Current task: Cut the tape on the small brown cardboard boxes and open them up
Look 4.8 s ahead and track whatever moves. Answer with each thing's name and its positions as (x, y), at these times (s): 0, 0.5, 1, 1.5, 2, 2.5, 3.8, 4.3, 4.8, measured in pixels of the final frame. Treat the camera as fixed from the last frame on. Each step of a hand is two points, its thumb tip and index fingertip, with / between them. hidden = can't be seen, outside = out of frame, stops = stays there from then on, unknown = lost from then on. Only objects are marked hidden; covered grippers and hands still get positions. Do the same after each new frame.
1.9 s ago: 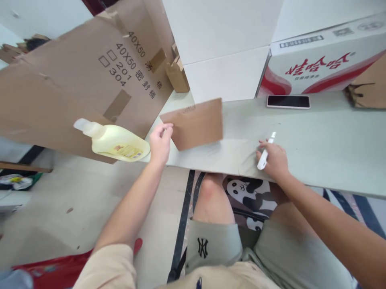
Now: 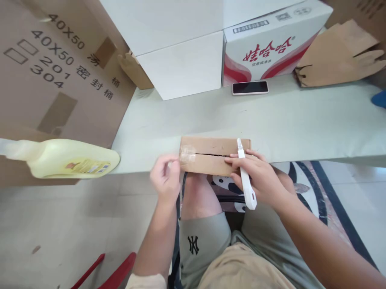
white utility knife: (246, 177) (225, 161) (216, 169) (221, 168) (217, 157) (215, 159) (327, 176) (262, 192) (279, 181)
small brown cardboard box: (212, 156) (214, 154) (215, 158) (215, 157) (216, 155) (215, 155) (217, 156) (218, 161) (227, 151)
left hand: (182, 163)/(185, 162) (191, 161)/(182, 144) (193, 167)/(183, 149) (192, 162)/(184, 145) (192, 158)/(185, 144) (192, 157)/(185, 143) (190, 156)/(183, 144) (183, 160)/(187, 156) (203, 168)/(204, 163)
right hand: (231, 175)/(230, 173) (199, 162)/(199, 161) (195, 171)/(195, 168) (197, 168)/(200, 163) (192, 158)/(190, 155) (193, 157)/(191, 158) (284, 160)/(280, 158) (241, 169)/(248, 174) (251, 168)/(265, 164)

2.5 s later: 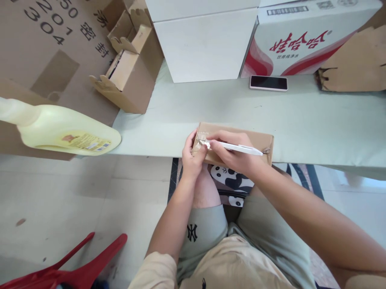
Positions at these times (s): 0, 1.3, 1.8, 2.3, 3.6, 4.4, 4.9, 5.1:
white utility knife: (234, 148) (350, 178) (280, 187) (294, 179) (296, 175) (314, 211) (304, 208) (298, 208)
small brown cardboard box: (233, 144) (231, 147) (233, 151) (241, 143) (238, 149) (227, 134) (229, 135) (230, 135)
left hand: (207, 144)/(198, 129) (204, 142)/(195, 129) (195, 146)/(197, 143) (215, 157)/(213, 153) (206, 142)/(208, 147) (199, 136)/(201, 134) (207, 136)/(208, 137) (207, 135)/(211, 139)
right hand: (211, 143)/(206, 144) (303, 159)/(299, 156) (261, 162)/(265, 168) (266, 163)/(280, 160) (274, 161)/(284, 159) (273, 191)/(269, 184) (265, 186)/(262, 182) (262, 186)/(259, 181)

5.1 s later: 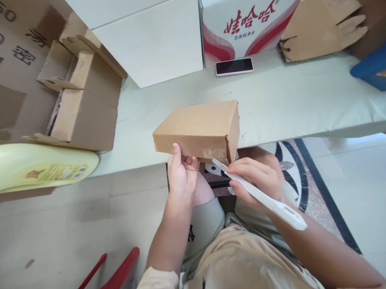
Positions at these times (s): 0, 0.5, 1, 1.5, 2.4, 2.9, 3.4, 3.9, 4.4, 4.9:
white utility knife: (261, 195) (262, 197) (254, 198) (253, 194) (281, 174) (275, 169) (254, 165) (265, 158) (268, 160) (279, 160)
small brown cardboard box: (198, 132) (197, 132) (197, 130) (198, 128) (196, 137) (217, 145) (216, 138) (210, 133) (204, 137) (213, 145)
left hand: (174, 138)/(180, 141) (173, 141)/(178, 142) (175, 144)/(180, 143) (177, 137)/(180, 141) (158, 143)/(166, 137) (176, 140)/(185, 139) (169, 142)/(185, 143) (209, 166)/(199, 155) (202, 168)/(196, 157) (207, 180)/(202, 168)
right hand: (229, 180)/(223, 176) (230, 179)/(226, 177) (227, 178)/(221, 178) (229, 175)/(225, 176) (259, 155)/(258, 157) (249, 159)/(258, 147) (232, 160)/(241, 142) (243, 152)/(260, 149) (243, 149)/(254, 152) (252, 148)/(265, 150)

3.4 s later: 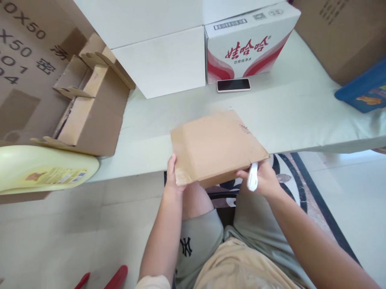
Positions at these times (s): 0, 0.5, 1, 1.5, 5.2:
white utility knife: (253, 175) (263, 168) (266, 171) (277, 171) (289, 201)
small brown cardboard box: (217, 149) (212, 143) (205, 146) (214, 155) (221, 220)
left hand: (173, 150)/(187, 152) (209, 175)/(200, 164) (203, 177)/(197, 166) (208, 189)/(203, 177) unknown
right hand: (232, 169)/(240, 153) (242, 163)/(258, 160) (242, 160)/(253, 162) (251, 159)/(263, 161) (250, 183)/(266, 182)

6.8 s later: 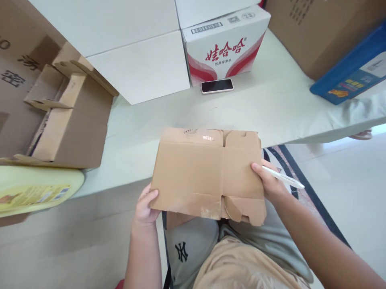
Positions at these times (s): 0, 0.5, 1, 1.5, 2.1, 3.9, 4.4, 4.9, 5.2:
white utility knife: (282, 177) (384, 165) (307, 64) (239, 133) (240, 136) (76, 149) (204, 118) (245, 129) (259, 125)
small brown cardboard box: (208, 174) (315, 97) (299, 24) (274, 28) stops
small brown cardboard box: (63, 136) (63, 136) (63, 136) (63, 136) (63, 136) (56, 149) (163, 125) (194, 130) (203, 128)
left hand: (155, 189)/(159, 181) (177, 148)/(177, 144) (183, 144)/(178, 137) (184, 146)/(179, 138) (185, 136)/(187, 138) (158, 139)/(164, 135) (81, 144)/(97, 151) (165, 110)/(170, 113) (170, 105)/(173, 112)
right hand: (250, 166)/(245, 167) (333, 126)/(331, 136) (276, 62)/(273, 74) (234, 128)/(231, 128) (234, 133)/(236, 132) (59, 153)/(62, 145) (180, 116)/(199, 103) (220, 121)/(231, 115) (235, 119)/(246, 112)

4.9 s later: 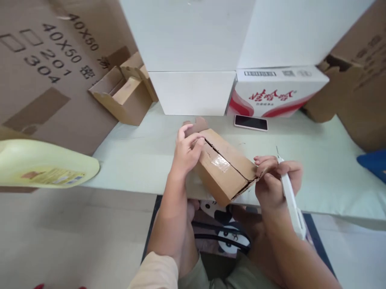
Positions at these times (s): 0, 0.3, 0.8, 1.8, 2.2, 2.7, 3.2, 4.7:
white utility knife: (291, 199) (305, 197) (301, 211) (273, 176) (298, 181) (301, 191) (279, 170) (321, 176)
small brown cardboard box: (223, 166) (229, 166) (219, 171) (226, 159) (220, 159) (236, 162) (236, 179) (236, 156)
left hand: (201, 138)/(203, 140) (209, 136)/(207, 140) (191, 135)/(190, 143) (208, 150)/(200, 137) (198, 143)/(203, 141) unknown
right hand: (260, 174)/(276, 175) (275, 176)/(291, 176) (275, 182)/(277, 189) (256, 163)/(276, 165) (278, 158)/(280, 160) (290, 169)/(293, 171) (260, 160)/(271, 156) (272, 156)/(268, 171)

